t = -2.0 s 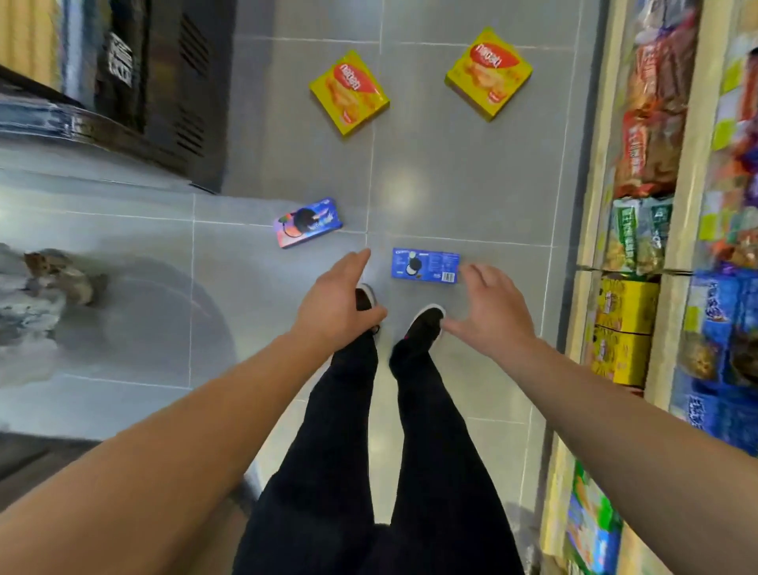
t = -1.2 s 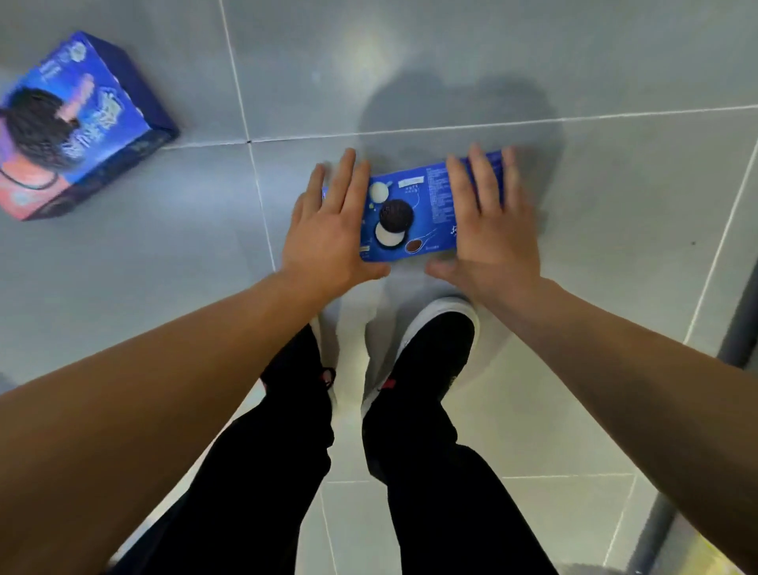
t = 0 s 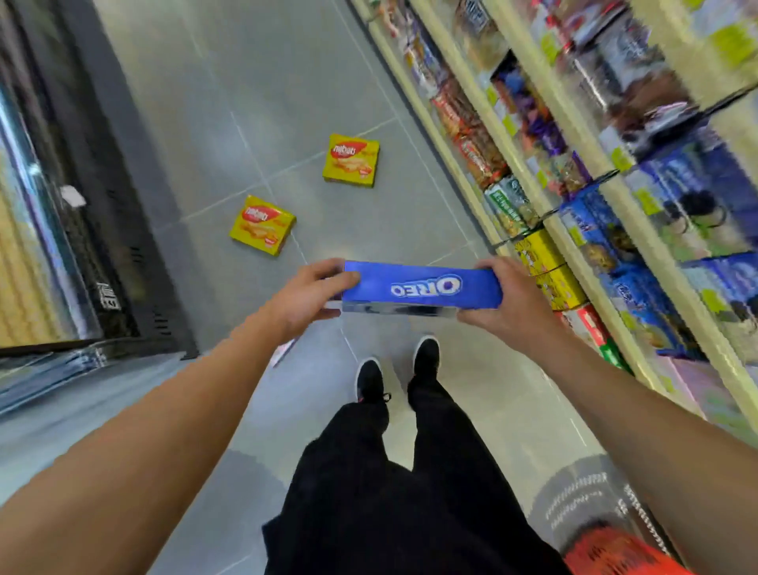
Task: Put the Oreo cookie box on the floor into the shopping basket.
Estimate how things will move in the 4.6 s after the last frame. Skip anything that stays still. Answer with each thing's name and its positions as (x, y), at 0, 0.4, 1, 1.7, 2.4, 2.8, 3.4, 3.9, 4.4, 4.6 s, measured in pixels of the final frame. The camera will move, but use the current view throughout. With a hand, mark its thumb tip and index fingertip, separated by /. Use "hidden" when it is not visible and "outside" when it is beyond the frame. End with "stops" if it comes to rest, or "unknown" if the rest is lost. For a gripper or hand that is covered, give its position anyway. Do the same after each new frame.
blue Oreo box with white cream picture: (420, 288) (566, 391) outside outside outside outside outside outside hidden hidden
left hand: (363, 286)/(364, 278) (534, 346)/(512, 325) outside outside outside outside outside outside outside outside
right hand: (458, 317)/(471, 276) (629, 419)/(684, 392) outside outside outside outside outside outside outside outside

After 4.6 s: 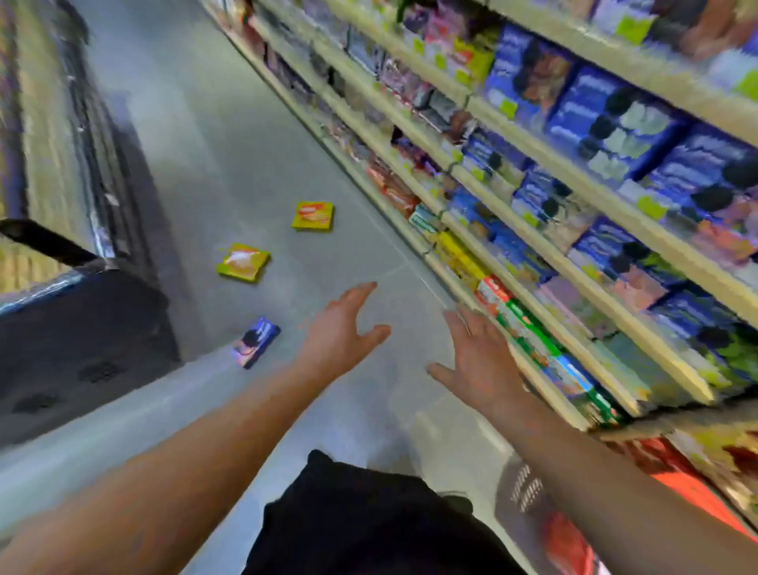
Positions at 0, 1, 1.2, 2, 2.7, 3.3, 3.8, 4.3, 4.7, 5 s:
pink and blue Oreo box: (256, 341) (256, 341) (256, 341) (256, 341) (252, 349) (264, 274) (255, 252) (350, 309) (494, 441) (626, 539)
left hand: (391, 328)/(372, 286) (98, 338)/(63, 331) (123, 304)/(93, 302) (219, 325)/(202, 321) (256, 349)/(237, 337) (251, 268)/(244, 246) (215, 245)/(234, 208) (272, 294)/(320, 247) (418, 410)/(470, 320) (639, 453)/(656, 396)
right hand: (422, 364)/(445, 310) (161, 305)/(152, 269) (170, 280)/(163, 253) (235, 320)/(233, 302) (268, 336)/(250, 325) (269, 257)/(265, 238) (229, 243)/(268, 205) (358, 286)/(354, 304) (567, 529)/(532, 513) outside

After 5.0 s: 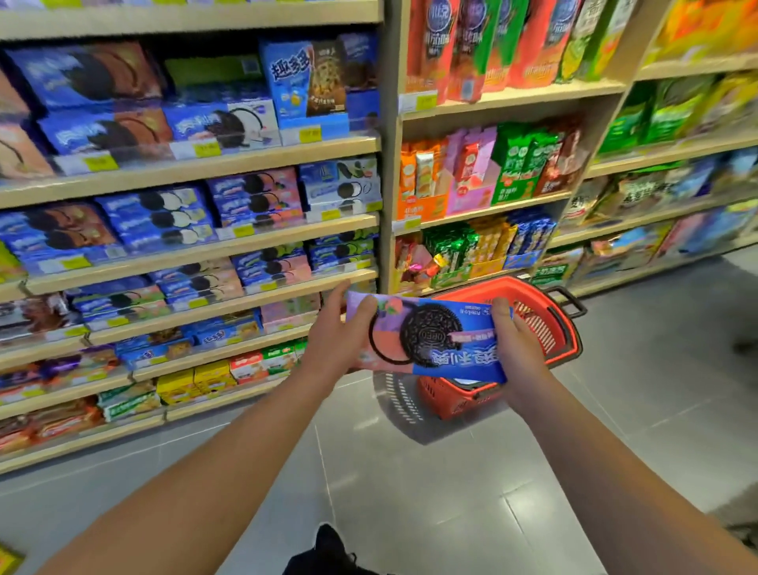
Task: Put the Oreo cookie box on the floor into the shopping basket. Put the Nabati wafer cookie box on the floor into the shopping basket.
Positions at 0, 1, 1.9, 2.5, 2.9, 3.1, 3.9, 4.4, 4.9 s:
pink and blue Oreo box: (426, 337) (495, 291) (473, 360) (460, 382) (466, 384) (466, 384) (466, 384) hidden hidden
left hand: (371, 296)/(351, 276) (481, 220)/(475, 221) (485, 302)/(483, 303) (474, 325)/(467, 327) (488, 284)/(484, 286) (492, 263)/(493, 261) (442, 269)/(413, 261) (348, 391)/(302, 391) outside
right hand: (494, 298)/(478, 312) (546, 245)/(531, 254) (514, 323)/(515, 329) (487, 347)/(501, 362) (498, 304)/(511, 306) (506, 285)/(521, 290) (474, 285)/(465, 272) (379, 384)/(347, 349) (230, 570)/(160, 541)

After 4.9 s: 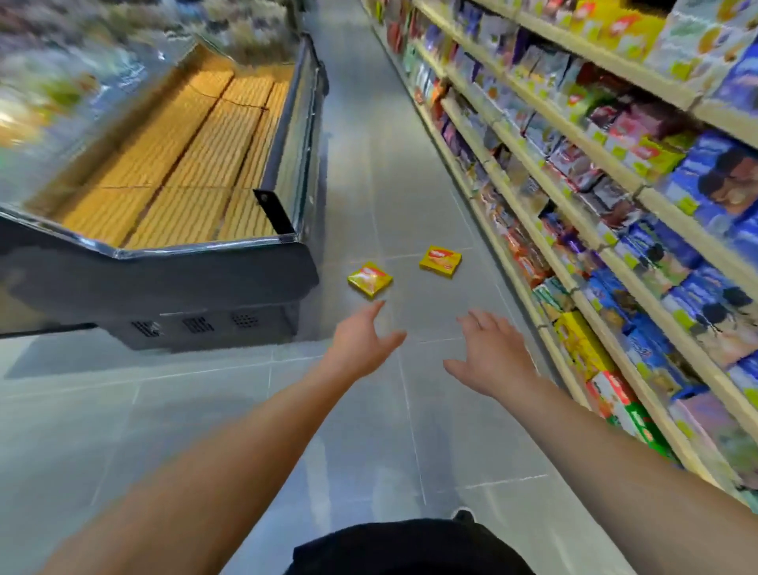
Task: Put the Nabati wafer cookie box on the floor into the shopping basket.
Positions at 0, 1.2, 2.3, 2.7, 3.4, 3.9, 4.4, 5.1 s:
yellow Nabati wafer box: (370, 280) (370, 280) (370, 280) (364, 280) (375, 227) (403, 146) (424, 133) (477, 192)
left hand: (402, 330)/(381, 298) (339, 178)/(323, 177) (354, 231)/(347, 241) (361, 276)/(357, 282) (365, 221)/(364, 224) (390, 145)/(391, 148) (410, 109)/(413, 113) (467, 175)/(499, 151)
right hand: (443, 358)/(462, 312) (368, 187)/(371, 170) (367, 234)/(373, 235) (373, 272)/(380, 272) (388, 218)/(391, 224) (408, 142)/(412, 149) (431, 125)/(439, 131) (475, 189)/(515, 197)

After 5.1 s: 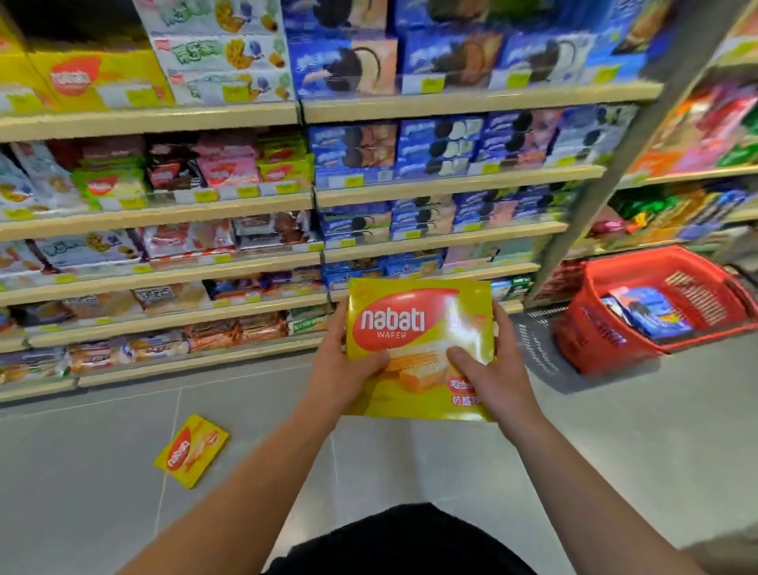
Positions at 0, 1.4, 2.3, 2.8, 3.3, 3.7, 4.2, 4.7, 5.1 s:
yellow Nabati wafer box: (420, 349) (696, 306) (653, 319) (618, 353) (622, 357) (622, 357) (622, 357) hidden hidden
left hand: (389, 355)/(351, 296) (752, 247)/(740, 226) (688, 280)/(688, 262) (649, 307)/(649, 298) (675, 293)/(667, 292) (724, 248)/(717, 244) (753, 190)/(719, 175) (697, 230)/(657, 216) (628, 373)/(581, 376)
right hand: (450, 348)/(489, 301) outside (715, 291)/(734, 299) (670, 315)/(680, 327) (680, 306)/(691, 318) (742, 271)/(751, 274) outside/(754, 200) (693, 237)/(661, 201) (622, 342)/(576, 308)

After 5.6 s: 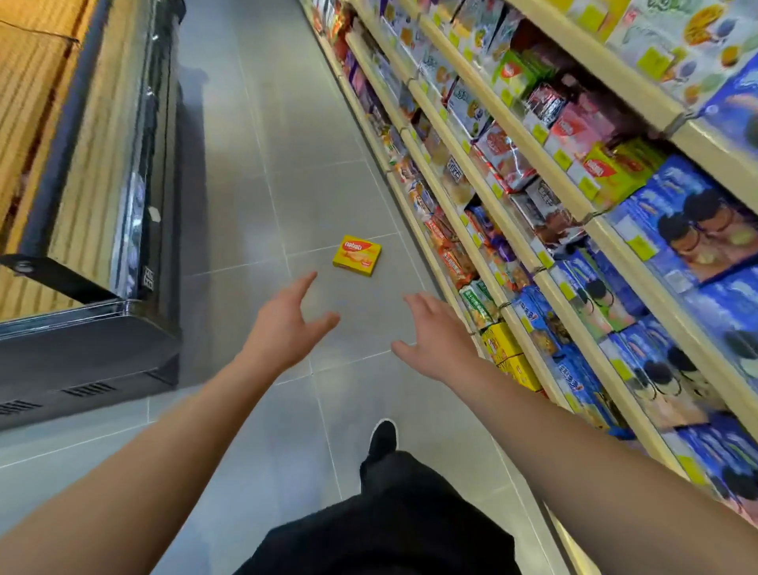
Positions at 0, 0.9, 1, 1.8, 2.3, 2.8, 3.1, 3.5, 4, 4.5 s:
yellow Nabati wafer box: (356, 255) (356, 255) (356, 255) (356, 255) (357, 256) (360, 240) (373, 185) (385, 119) (409, 133) (423, 242)
left hand: (336, 313)/(312, 268) (325, 149)/(314, 134) (329, 141)/(319, 129) (349, 189)/(347, 185) (348, 246)/(340, 245) (348, 229)/(342, 225) (357, 166)/(354, 160) (370, 92)/(380, 76) (405, 91)/(433, 83) (424, 182)/(474, 178)
right hand: (392, 338)/(409, 292) (361, 165)/(372, 150) (363, 159)/(377, 146) (367, 196)/(377, 197) (364, 255)/(374, 258) (375, 235)/(378, 241) (391, 176)/(396, 186) (407, 106)/(425, 106) (412, 121)/(444, 138) (412, 241)/(447, 279)

